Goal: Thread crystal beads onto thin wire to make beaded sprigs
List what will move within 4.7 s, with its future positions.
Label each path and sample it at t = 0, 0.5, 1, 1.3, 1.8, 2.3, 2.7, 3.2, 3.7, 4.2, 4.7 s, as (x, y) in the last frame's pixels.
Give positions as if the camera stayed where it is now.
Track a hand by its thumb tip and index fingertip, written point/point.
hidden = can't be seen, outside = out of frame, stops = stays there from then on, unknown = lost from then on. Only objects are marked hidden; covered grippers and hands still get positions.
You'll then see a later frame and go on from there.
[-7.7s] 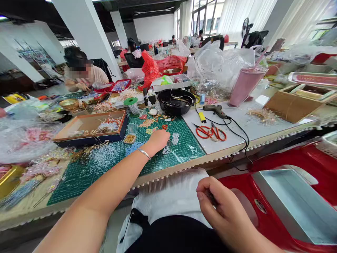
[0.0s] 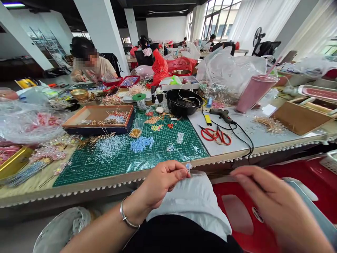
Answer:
thin wire sprig with crystal beads: (189, 167) (188, 167) (195, 185) (193, 183) (197, 179) (201, 175) (200, 180) (199, 176) (206, 180) (208, 178) (197, 183)
left hand: (188, 170)/(188, 177) (191, 174)/(188, 178) (189, 197)/(190, 178) (185, 175)/(185, 177) (180, 133)/(179, 132) (194, 163)/(194, 169) (198, 170)/(198, 175) (199, 176)/(193, 177) (181, 136)/(178, 138) (186, 138)/(187, 141) (195, 175)/(192, 172)
right hand: (240, 179)/(234, 176) (200, 177)/(193, 173) (195, 183)/(197, 193) (193, 180)/(196, 191) (202, 174)/(202, 185) (202, 173)/(206, 183) (202, 180)/(207, 190) (200, 176)/(196, 176) (206, 176)/(205, 177) (208, 174)/(210, 181) (199, 182)/(202, 190)

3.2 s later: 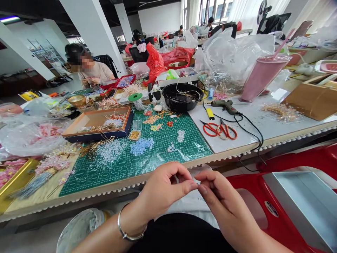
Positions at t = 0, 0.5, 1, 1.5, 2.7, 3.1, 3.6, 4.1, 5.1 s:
thin wire sprig with crystal beads: (199, 185) (207, 188) (210, 187) (197, 194) hidden hidden (185, 194) (197, 201) hidden
left hand: (199, 186)/(193, 186) (180, 135)/(178, 137) (185, 140)/(185, 142) (193, 186)/(189, 182) (149, 150)/(151, 152) (148, 146)/(149, 149) (175, 182)/(177, 179) (143, 141)/(144, 139) (183, 199)/(184, 193)
right hand: (199, 185)/(196, 184) (208, 183)/(206, 185) (210, 181)/(212, 190) (199, 193)/(203, 203) (187, 196)/(192, 204) (187, 194)/(192, 202) (186, 194)/(190, 203) (200, 190)/(204, 198) (224, 216)/(226, 222)

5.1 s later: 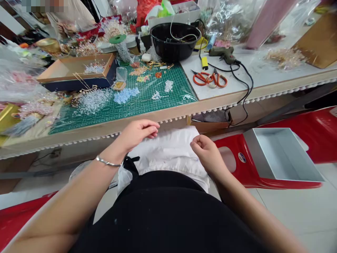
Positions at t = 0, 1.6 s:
left hand: (157, 129)/(160, 128) (182, 171)/(179, 173)
right hand: (192, 143)/(193, 147) (189, 161)/(188, 154)

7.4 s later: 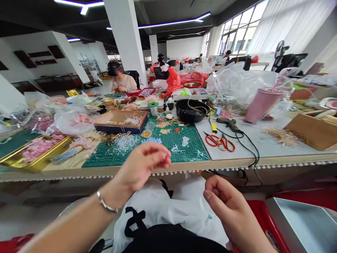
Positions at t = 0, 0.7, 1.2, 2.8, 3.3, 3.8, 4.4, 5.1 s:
thin wire sprig with crystal beads: (208, 217) (171, 169) (168, 162) hidden hidden (180, 167) (163, 160) (172, 172)
left hand: (169, 158)/(170, 158) (167, 166)/(167, 162) (165, 162)/(169, 162) (151, 130)/(151, 128) (149, 132)/(149, 129) (151, 125)/(150, 128) (160, 149)/(161, 157) (161, 153)/(163, 160)
right hand: (204, 191)/(208, 199) (175, 169)/(174, 175) (170, 164)/(169, 167) unknown

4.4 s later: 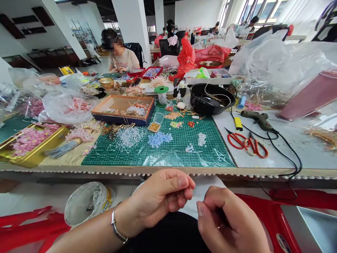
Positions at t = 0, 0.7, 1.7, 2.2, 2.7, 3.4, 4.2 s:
thin wire sprig with crystal beads: (197, 197) (221, 232) (201, 193) (213, 214) (228, 249) (199, 202) (198, 196)
left hand: (191, 179)/(192, 190) (194, 188)/(196, 195) (194, 191)/(205, 191) (202, 161)/(211, 160) (219, 214)/(222, 211) (206, 207)/(211, 200) (204, 201)/(208, 194)
right hand: (201, 204)/(207, 220) (205, 209)/(212, 226) (206, 191)/(203, 200) (234, 189)/(230, 192) (265, 185)/(271, 203) (229, 218)/(242, 247) (226, 210)/(237, 234)

